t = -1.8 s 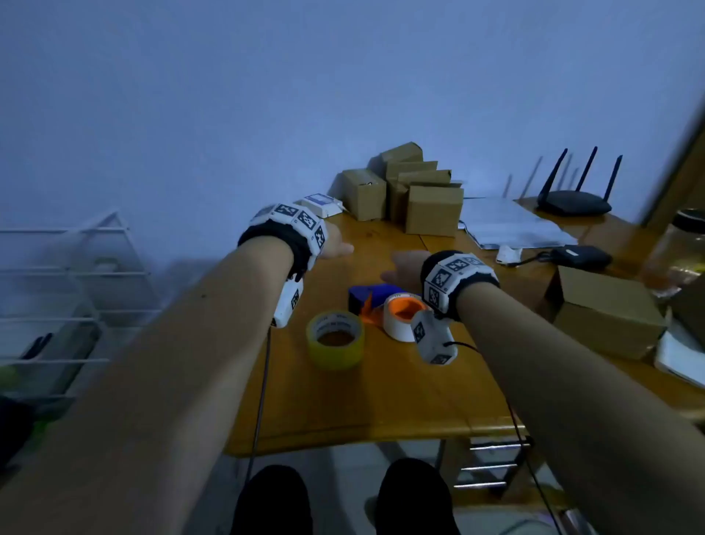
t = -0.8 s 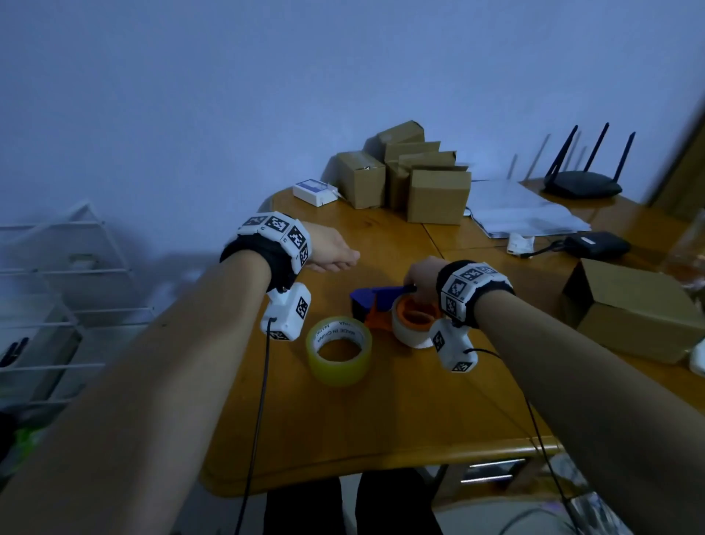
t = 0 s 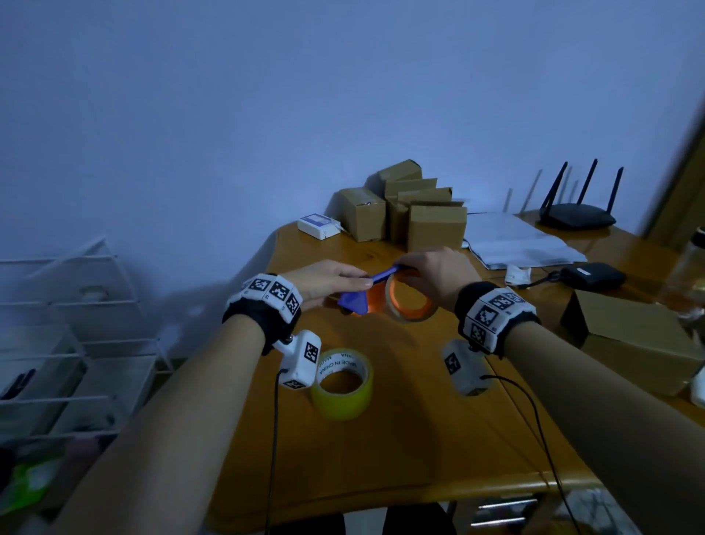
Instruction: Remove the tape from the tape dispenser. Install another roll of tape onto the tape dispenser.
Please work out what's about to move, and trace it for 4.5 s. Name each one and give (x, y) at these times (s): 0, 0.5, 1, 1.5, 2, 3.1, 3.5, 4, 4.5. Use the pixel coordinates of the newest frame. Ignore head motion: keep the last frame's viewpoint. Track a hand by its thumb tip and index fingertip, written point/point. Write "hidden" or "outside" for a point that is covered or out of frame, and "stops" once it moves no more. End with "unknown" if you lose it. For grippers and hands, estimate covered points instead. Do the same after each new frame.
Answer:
blue and orange tape dispenser: (381, 293) (373, 304) (364, 303) (356, 304) (353, 307) (346, 315) (338, 313) stops
nearly empty white tape roll: (412, 297) (404, 305) (396, 311) (389, 313) (384, 314) (398, 288) (422, 291) (424, 332) (414, 344)
left hand: (372, 286)/(372, 281) (365, 295)/(367, 298) (354, 291)/(357, 296) (348, 295)/(349, 298) (345, 296)/(347, 299) (337, 297)/(336, 305) (327, 295)/(327, 306) stops
right hand: (398, 273)/(394, 263) (392, 285)/(391, 265) (387, 285)/(395, 275) (385, 283)/(386, 289) (380, 285)/(385, 292) (418, 260)/(423, 268) (448, 279)/(452, 290) (446, 319)/(455, 327) (444, 319)/(456, 317)

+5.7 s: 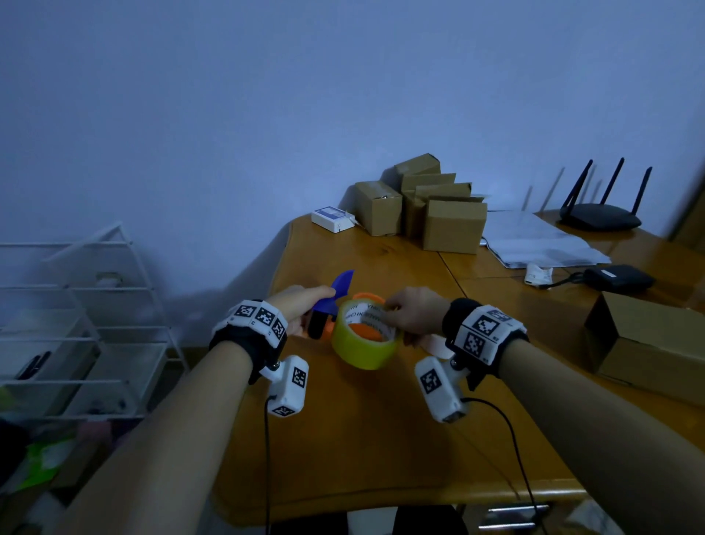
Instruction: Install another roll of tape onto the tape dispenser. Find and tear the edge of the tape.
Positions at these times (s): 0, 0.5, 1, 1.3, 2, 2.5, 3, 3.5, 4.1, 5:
blue and orange tape dispenser: (334, 310) (355, 345) (369, 340) stops
yellow tape roll: (366, 333) (376, 313) (376, 295) (374, 288) (366, 283) (358, 287) (373, 285) (382, 299) (370, 297) (391, 272)
left hand: (339, 293)/(332, 306) (352, 318)/(339, 328) (359, 257)/(362, 271) (376, 273)/(370, 256) (373, 280)/(377, 267) (354, 255)/(365, 264) (368, 282)/(377, 271) (374, 272)/(375, 284) (375, 268)/(374, 270) (371, 260)/(370, 266)
right hand: (370, 312)/(389, 328) (388, 287)/(397, 305) (391, 272)/(393, 285) (386, 267)/(390, 281) (386, 263)/(382, 248) (389, 251)/(378, 259) (380, 260)/(391, 255) (387, 266)/(386, 260) (374, 278)/(382, 262) (393, 260)/(387, 276)

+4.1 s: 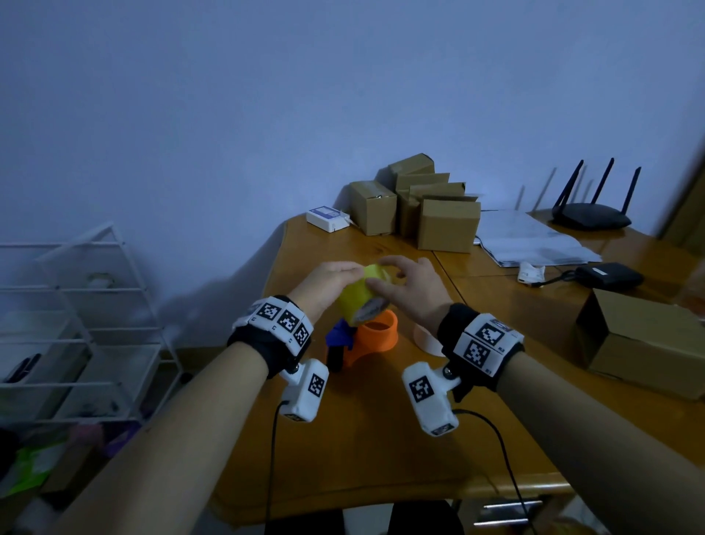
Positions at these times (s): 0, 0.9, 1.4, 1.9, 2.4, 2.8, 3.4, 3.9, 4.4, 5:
yellow tape roll: (365, 295) (386, 270) (378, 273) (379, 275) (375, 278) (371, 278) (369, 277) (367, 276) (366, 280) (361, 283)
left hand: (370, 266)/(369, 268) (366, 258)/(365, 264) (377, 254)/(378, 261) (368, 275)/(385, 266) (370, 279)/(383, 268) (364, 279)/(378, 273) (366, 282)/(383, 269) (366, 277)/(380, 263) (364, 286)/(379, 269) (361, 283)/(372, 271)
right hand: (369, 276)/(377, 260) (388, 258)/(382, 274) (390, 271)/(384, 277) (391, 277)/(383, 276) (386, 281)/(382, 283) (380, 279)/(372, 282) (374, 281)/(366, 279) (367, 276)/(357, 275) (363, 283)/(355, 281) (368, 278)/(351, 279)

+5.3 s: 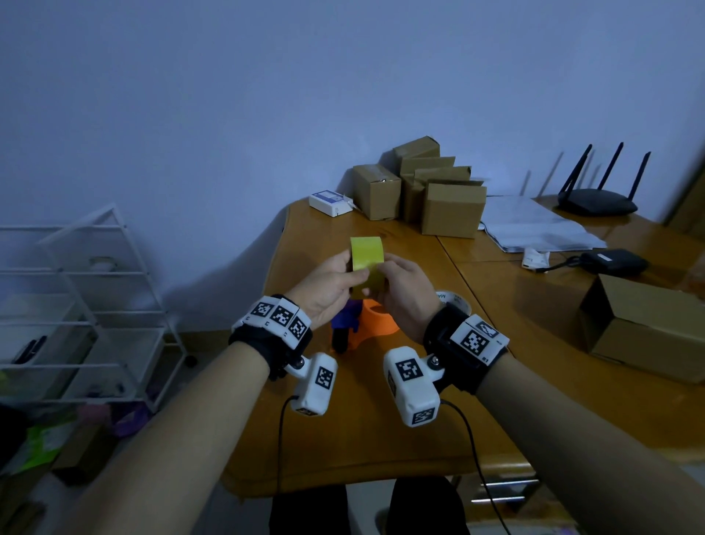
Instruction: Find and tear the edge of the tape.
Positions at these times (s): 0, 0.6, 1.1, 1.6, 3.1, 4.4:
left hand: (370, 272)/(379, 252) (372, 276)/(381, 259) (373, 280)/(383, 258) (371, 282)/(383, 259) (371, 288)/(385, 264) (374, 290)/(384, 267)
right hand: (373, 267)/(356, 260) (379, 269)/(360, 256) (377, 269)/(365, 262) (373, 272)/(368, 264) (367, 279)/(366, 267) (360, 277)/(365, 267)

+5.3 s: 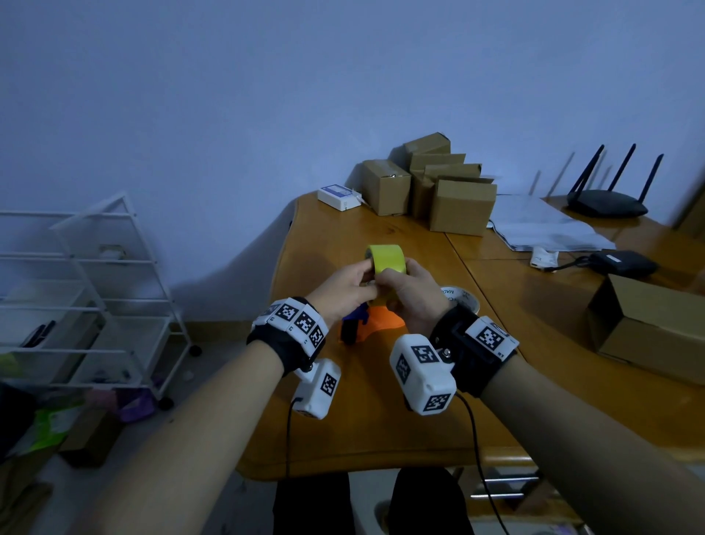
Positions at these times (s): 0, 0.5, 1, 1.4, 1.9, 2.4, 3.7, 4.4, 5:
yellow tape roll: (387, 269) (384, 272) (386, 271) (384, 272) (385, 274) (385, 275) (377, 279) (376, 284) (378, 287)
left hand: (384, 288)/(393, 263) (384, 288)/(393, 267) (382, 289)/(392, 267) (377, 291)/(388, 268) (382, 291)/(391, 268) (381, 291)/(391, 269) (384, 257)/(390, 274) (383, 282)/(394, 277) (394, 300)/(407, 280)
right hand: (371, 276)/(377, 265) (374, 276)/(376, 267) (377, 280)/(377, 267) (375, 280)/(374, 266) (374, 279)/(376, 268) (374, 278)/(375, 269) (384, 276)/(369, 264) stops

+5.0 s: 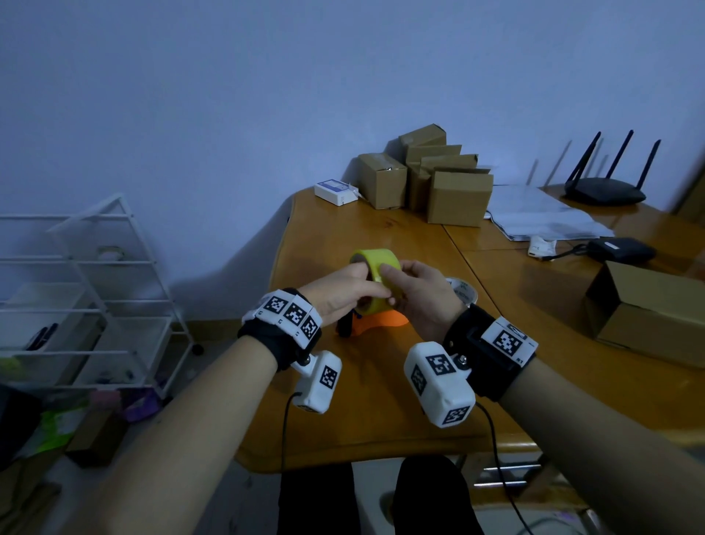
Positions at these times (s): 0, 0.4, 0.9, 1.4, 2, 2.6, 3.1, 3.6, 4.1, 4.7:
yellow tape roll: (376, 279) (381, 267) (380, 266) (384, 268) (381, 275) (379, 286) (382, 286) (391, 288) stops
left hand: (392, 292)/(404, 272) (384, 275)/(393, 267) (372, 239)/(380, 251) (377, 246)/(385, 256) (370, 243)/(380, 257) (374, 243)/(385, 263) (387, 245)/(396, 263) (398, 263)/(406, 270) (403, 299)/(409, 272) (399, 289)/(404, 268)
right hand: (380, 266)/(381, 269) (382, 268)/(387, 259) (387, 275)/(378, 251) (390, 271)/(385, 256) (386, 287)/(391, 248) (396, 263)/(398, 264) (401, 261)/(402, 265) (411, 258)/(410, 264) (413, 262)/(409, 267) (406, 268)/(402, 255)

